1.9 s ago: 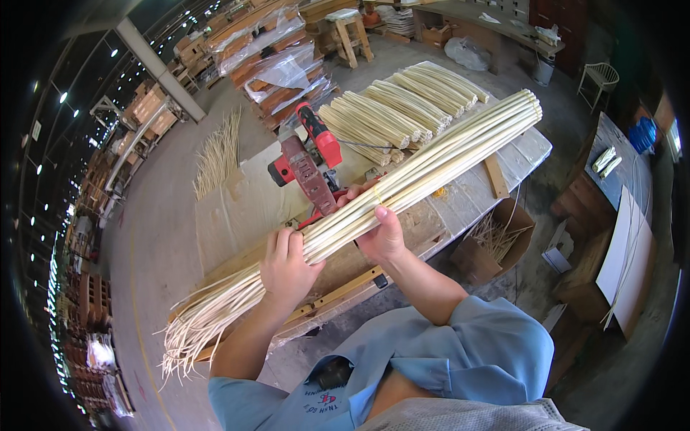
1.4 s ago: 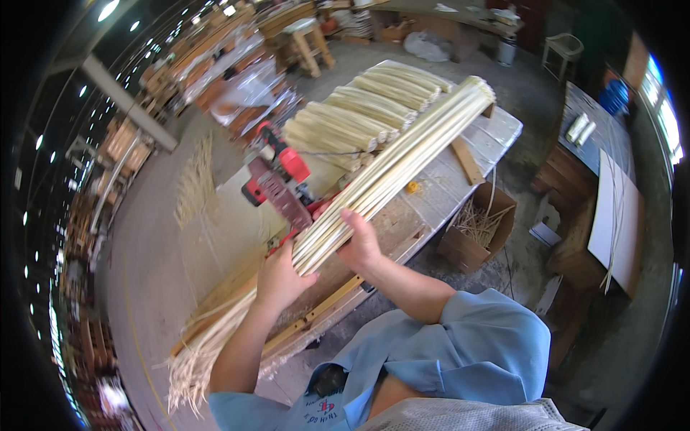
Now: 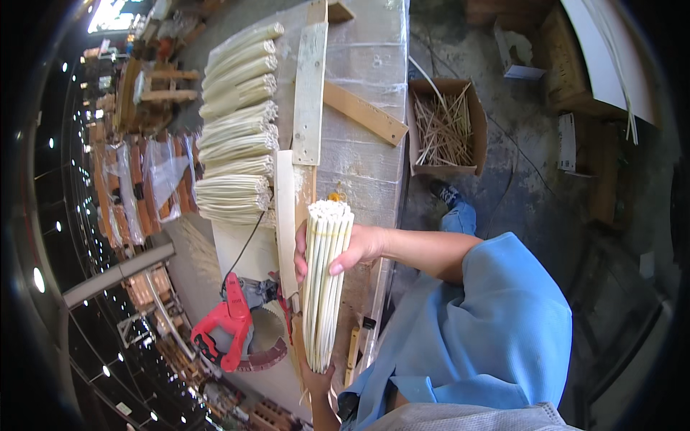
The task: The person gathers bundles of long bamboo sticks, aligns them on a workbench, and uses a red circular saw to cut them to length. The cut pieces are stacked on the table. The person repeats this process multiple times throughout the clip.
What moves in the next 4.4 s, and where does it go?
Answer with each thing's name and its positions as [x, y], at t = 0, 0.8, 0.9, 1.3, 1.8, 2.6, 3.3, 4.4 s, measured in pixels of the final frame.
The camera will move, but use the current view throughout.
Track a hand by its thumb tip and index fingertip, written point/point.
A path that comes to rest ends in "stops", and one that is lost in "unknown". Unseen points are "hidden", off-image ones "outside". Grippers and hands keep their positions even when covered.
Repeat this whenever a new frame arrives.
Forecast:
bundle of long bamboo sticks: [322, 302] [336, 300] [340, 298] [342, 293] [349, 221] [357, 227] [356, 229] [333, 288]
flat brown wooden board: [358, 110] [358, 110] [348, 104] [347, 100] [393, 164] [399, 176] [398, 177] [388, 129]
left hand: [334, 363]/[310, 350] [333, 346]/[312, 339] [336, 344]/[313, 337] [347, 324]/[314, 316] [366, 225]/[333, 206] [369, 227]/[349, 219] [369, 229]/[349, 221] [373, 230]/[343, 213]
right hand: [333, 274]/[298, 251] [371, 195]/[360, 183] [370, 141]/[377, 125] [366, 124]/[373, 98] [409, 175]/[400, 155] [421, 189]/[408, 168] [422, 188]/[408, 173] [401, 152]/[395, 129]

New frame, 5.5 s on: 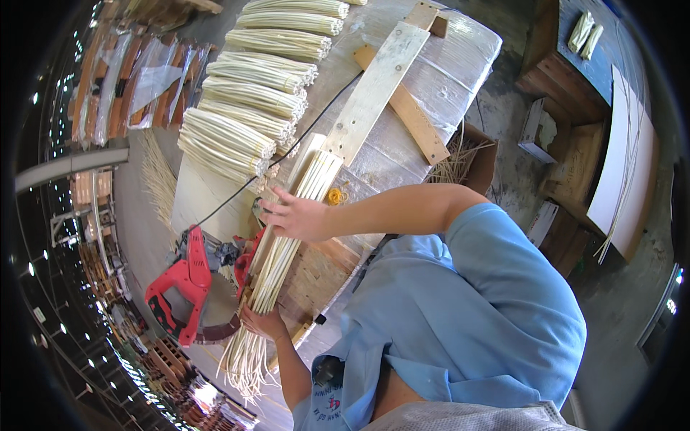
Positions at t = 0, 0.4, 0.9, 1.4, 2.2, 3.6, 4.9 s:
bundle of long bamboo sticks: [272, 275] [268, 265] [269, 274] [266, 280] [259, 307] [268, 280] [266, 302]
left hand: [270, 297]/[239, 299] [268, 289]/[231, 294] [270, 294]/[232, 305] [271, 322]/[240, 329] [267, 325]/[239, 316] [271, 317]/[247, 307] [276, 315]/[250, 298]
right hand: [294, 233]/[280, 227] [286, 236]/[265, 233] [295, 232]/[278, 228] [310, 225]/[281, 216] [316, 210]/[278, 199] [317, 212]/[274, 202] [315, 220]/[281, 199]

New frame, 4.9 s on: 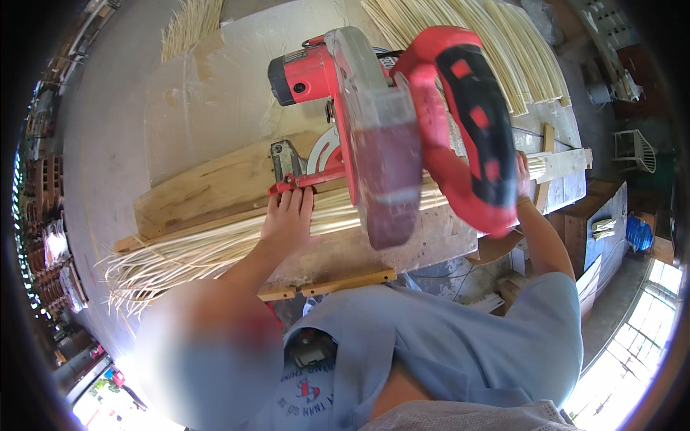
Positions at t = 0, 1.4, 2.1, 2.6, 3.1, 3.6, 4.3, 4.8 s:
bundle of long bamboo sticks: [334, 211] [309, 209] [297, 211] [315, 210] [260, 223] [260, 222] [327, 210] [327, 210]
left hand: [316, 234]/[307, 189] [304, 230]/[283, 193] [232, 245]/[215, 216] [316, 230]/[298, 182] [317, 223]/[302, 199] [320, 221]/[305, 197] [325, 221]/[316, 186] [327, 219]/[316, 179]
right hand: [482, 185]/[498, 151] [333, 220]/[318, 174] [337, 219]/[313, 178] [332, 218]/[315, 178] [320, 214]/[313, 188] [324, 220]/[314, 191] [331, 217]/[326, 187] [338, 208]/[328, 187]

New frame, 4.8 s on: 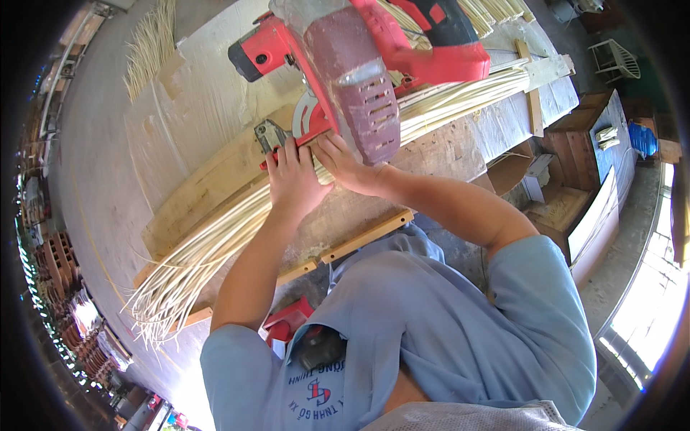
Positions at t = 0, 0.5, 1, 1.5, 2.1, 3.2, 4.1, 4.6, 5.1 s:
bundle of long bamboo sticks: [322, 172] [331, 156] [345, 174] [334, 156] [338, 148] [282, 186] stops
red circular miter saw: [347, 65] [347, 65] [347, 65] [347, 65] [347, 65] [346, 71] [350, 90] [351, 93] [355, 97]
left hand: [326, 181]/[303, 146] [327, 181]/[303, 150] [337, 188]/[314, 160] [329, 180]/[304, 151] [330, 174]/[306, 142] stops
right hand: [332, 167]/[317, 148] [396, 145]/[397, 99] [395, 161]/[376, 125] [383, 147]/[363, 120] outside [403, 3]/outside [419, 35]/[432, 30] [424, 47]/[439, 40] [429, 61]/[445, 52]

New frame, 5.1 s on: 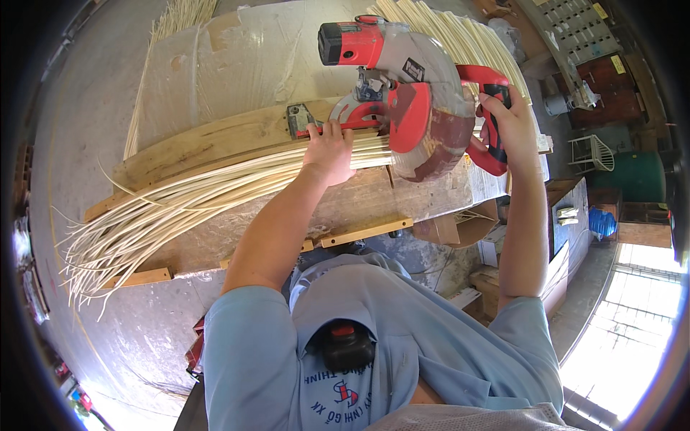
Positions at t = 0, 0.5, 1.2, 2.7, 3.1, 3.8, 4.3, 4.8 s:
bundle of long bamboo sticks: [293, 165] [293, 165] [292, 167] [290, 166] [290, 165] [290, 166] [289, 166] [263, 173]
red circular miter saw: [423, 101] [421, 104] [420, 108] [417, 114] [415, 116] [415, 118] [416, 121] [416, 93]
right hand: [482, 96]/[488, 96] [480, 100]/[486, 100] [479, 111]/[485, 111] [474, 127]/[481, 127] [473, 132]/[479, 127] [469, 143]/[476, 138] [466, 150]/[475, 145] [474, 78]/[475, 77]

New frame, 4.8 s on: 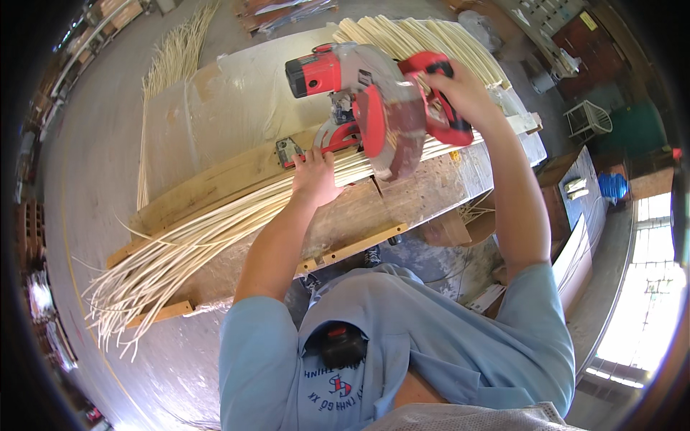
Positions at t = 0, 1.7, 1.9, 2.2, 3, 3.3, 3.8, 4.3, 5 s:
bundle of long bamboo sticks: [264, 205] [234, 222] [233, 213] [228, 231] [252, 205] [261, 201] [276, 192] [284, 190] [284, 190]
red circular miter saw: [379, 106] [379, 82] stops
bundle of short bamboo sticks: [442, 145] [466, 41] [469, 53] [469, 68] hidden hidden hidden hidden hidden
left hand: [338, 188]/[324, 157] [300, 173]/[312, 169] [287, 168]/[305, 162] [278, 184]/[296, 170] [324, 188]/[314, 161] [330, 194]/[313, 159] [318, 194]/[309, 161] [326, 191]/[314, 162] [319, 191]/[308, 167]
right hand: [425, 77]/[430, 76] [480, 85]/[489, 73] [472, 75]/[483, 64] [474, 131]/[469, 126] [347, 180]/[344, 173] [347, 179]/[345, 173] [343, 181]/[342, 170] [344, 176]/[339, 168] [339, 174]/[335, 167]

